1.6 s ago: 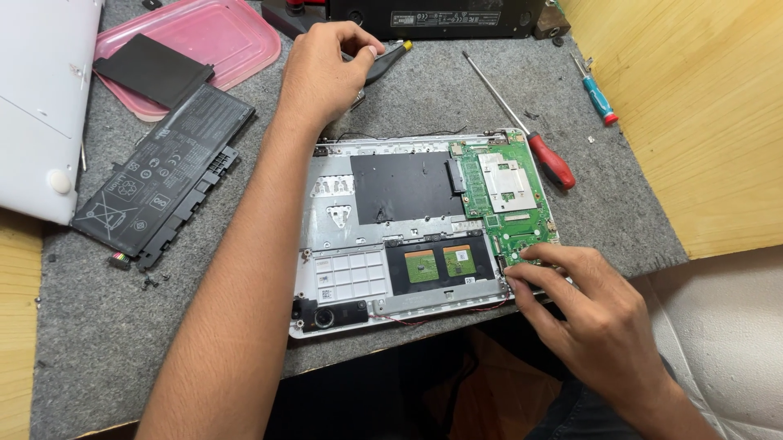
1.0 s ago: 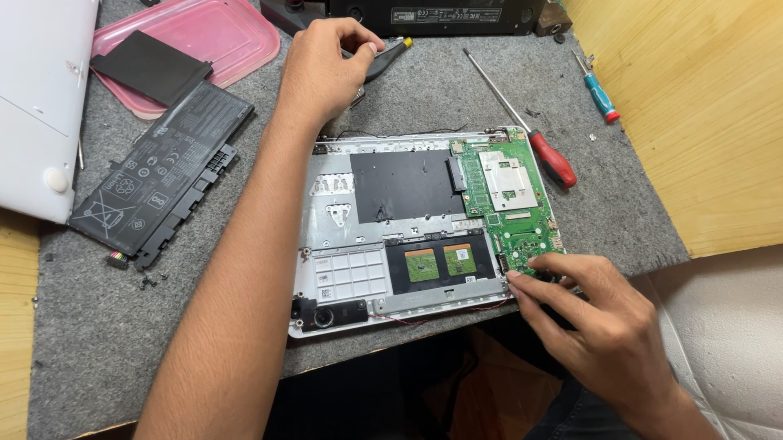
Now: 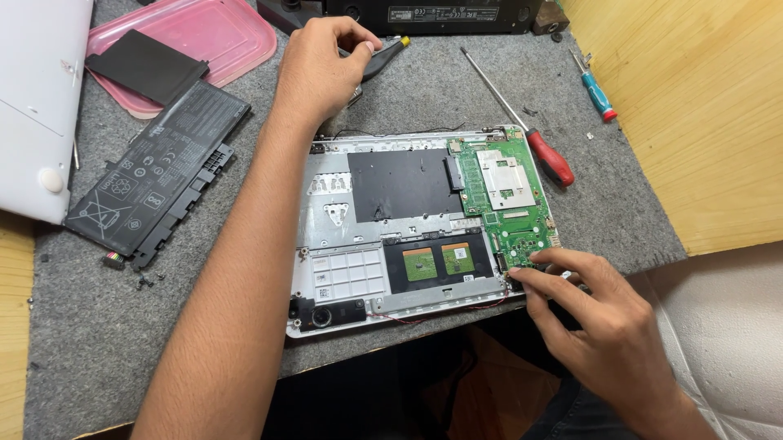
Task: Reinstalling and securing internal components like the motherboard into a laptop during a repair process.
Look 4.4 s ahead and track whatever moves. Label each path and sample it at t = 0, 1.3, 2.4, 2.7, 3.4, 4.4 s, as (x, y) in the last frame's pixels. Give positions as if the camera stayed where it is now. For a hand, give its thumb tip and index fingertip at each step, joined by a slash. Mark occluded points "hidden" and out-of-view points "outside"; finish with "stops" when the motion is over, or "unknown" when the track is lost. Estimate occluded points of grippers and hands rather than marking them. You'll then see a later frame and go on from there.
red-handled screwdriver: (532, 136) (532, 136) (534, 136) (566, 131) (710, 104) (609, 44)
left hand: (365, 44)/(381, 52) (367, 43)/(382, 51) (469, 118)/(470, 121) (469, 124)/(471, 128) (466, 135)/(470, 123) (461, 158)/(474, 116)
right hand: (531, 287)/(516, 271) (538, 286)/(511, 273) (542, 153)/(551, 154) (572, 147)/(577, 137) (772, 79)/(760, 98) outside

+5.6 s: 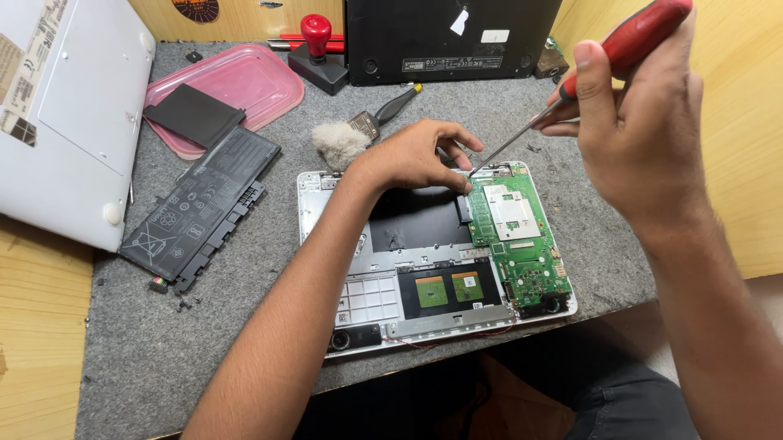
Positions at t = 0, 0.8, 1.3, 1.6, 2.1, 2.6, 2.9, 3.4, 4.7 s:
red-handled screwdriver: (571, 89) (556, 88) (564, 95) (568, 90) (584, 77) (570, 86) (566, 88) (564, 96) (544, 115)
left hand: (470, 193)/(481, 156) (472, 194)/(483, 157) (472, 194)/(484, 156) (472, 194)/(484, 157) outside (671, 24)/outside (674, 5)/outside (664, 33)/(709, 10) (661, 34)/(680, 40)
right hand: (584, 40)/(622, 32) (553, 60)/(582, 56) (551, 57)/(603, 54) (568, 65)/(568, 43) (555, 76)/(550, 57) (576, 97)/(556, 57) (556, 98)/(567, 40) (550, 96)/(557, 67) (549, 69)/(576, 69)

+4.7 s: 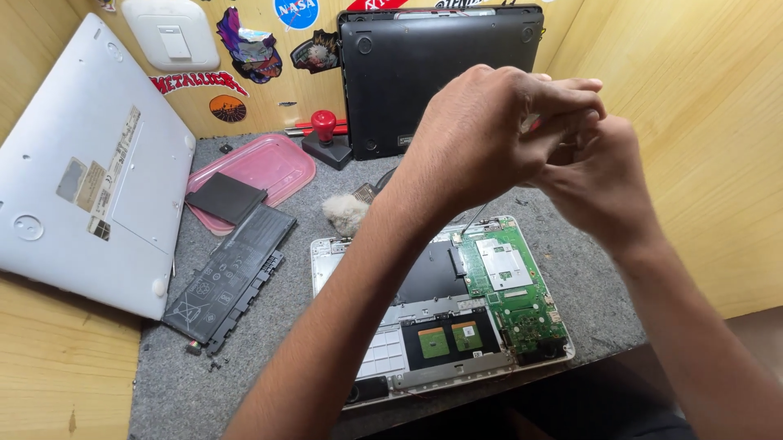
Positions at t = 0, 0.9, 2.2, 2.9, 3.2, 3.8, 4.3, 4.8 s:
red-handled screwdriver: (502, 191) (602, 161) (531, 219) (523, 223) (521, 224) (522, 226) (521, 227) (569, 196)
left hand: (574, 133)/(590, 136) (659, 156)/(693, 138) (624, 167)/(658, 149) (612, 165)/(645, 148) (609, 164)/(644, 149) (618, 169)/(648, 152) (615, 165)/(644, 150) (605, 130)/(623, 102)
right hand: (504, 153)/(525, 153) (591, 197)/(585, 192) (561, 211)/(533, 226) (542, 202)/(513, 225) (538, 203)/(508, 220) (529, 199)/(506, 213) (531, 200)/(507, 213) (559, 181)/(535, 201)

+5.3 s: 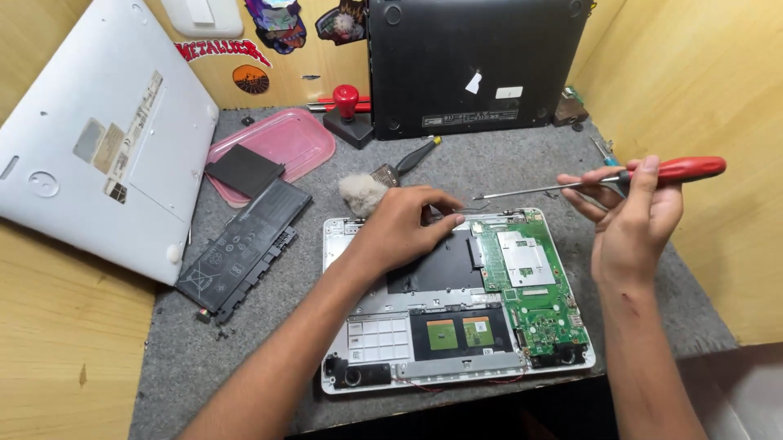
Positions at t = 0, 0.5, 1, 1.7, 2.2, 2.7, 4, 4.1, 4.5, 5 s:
red-handled screwdriver: (625, 178) (620, 193) (626, 196) (617, 206) (621, 205) (633, 204) (642, 201) (655, 199) (626, 205) (592, 213)
left hand: (461, 219)/(463, 211) (461, 224)/(466, 214) (462, 214)/(463, 220) (458, 213)/(460, 218) (459, 208)/(461, 213) (464, 211)/(466, 216) (467, 215)/(475, 208) (478, 240)/(480, 232) (485, 261)/(482, 235) (482, 260)/(481, 234)
right hand: (651, 159)/(630, 171) (646, 176)/(619, 179) (652, 181)/(627, 188) (632, 191)/(609, 196) (640, 191)/(623, 196) (654, 190)/(639, 193) (661, 183)/(646, 191) (675, 177)/(663, 186) (624, 184)/(624, 189) (593, 191)/(595, 198)

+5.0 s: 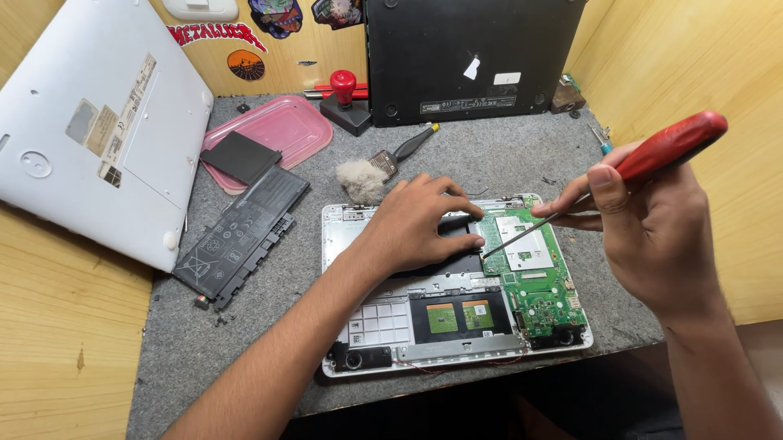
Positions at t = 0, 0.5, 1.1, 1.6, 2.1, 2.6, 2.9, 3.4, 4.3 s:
red-handled screwdriver: (593, 191) (577, 196) (574, 200) (574, 205) (579, 204) (571, 205) (574, 200) (558, 194) (559, 191)
left hand: (481, 244)/(480, 219) (484, 240)/(479, 219) (486, 254)/(480, 228) (477, 255)/(480, 228) (477, 256)/(480, 229) (479, 256)/(480, 228) (603, 162)/(642, 87) (675, 130)/(715, 99) (638, 112)/(732, 60)
right hand: (595, 168)/(596, 177) (563, 175)/(560, 193) (564, 178)/(562, 192) (566, 183)/(561, 203) (573, 181)/(566, 200) (566, 187)/(573, 187) (534, 189)/(570, 189) (548, 184)/(574, 170) (600, 171)/(605, 160)

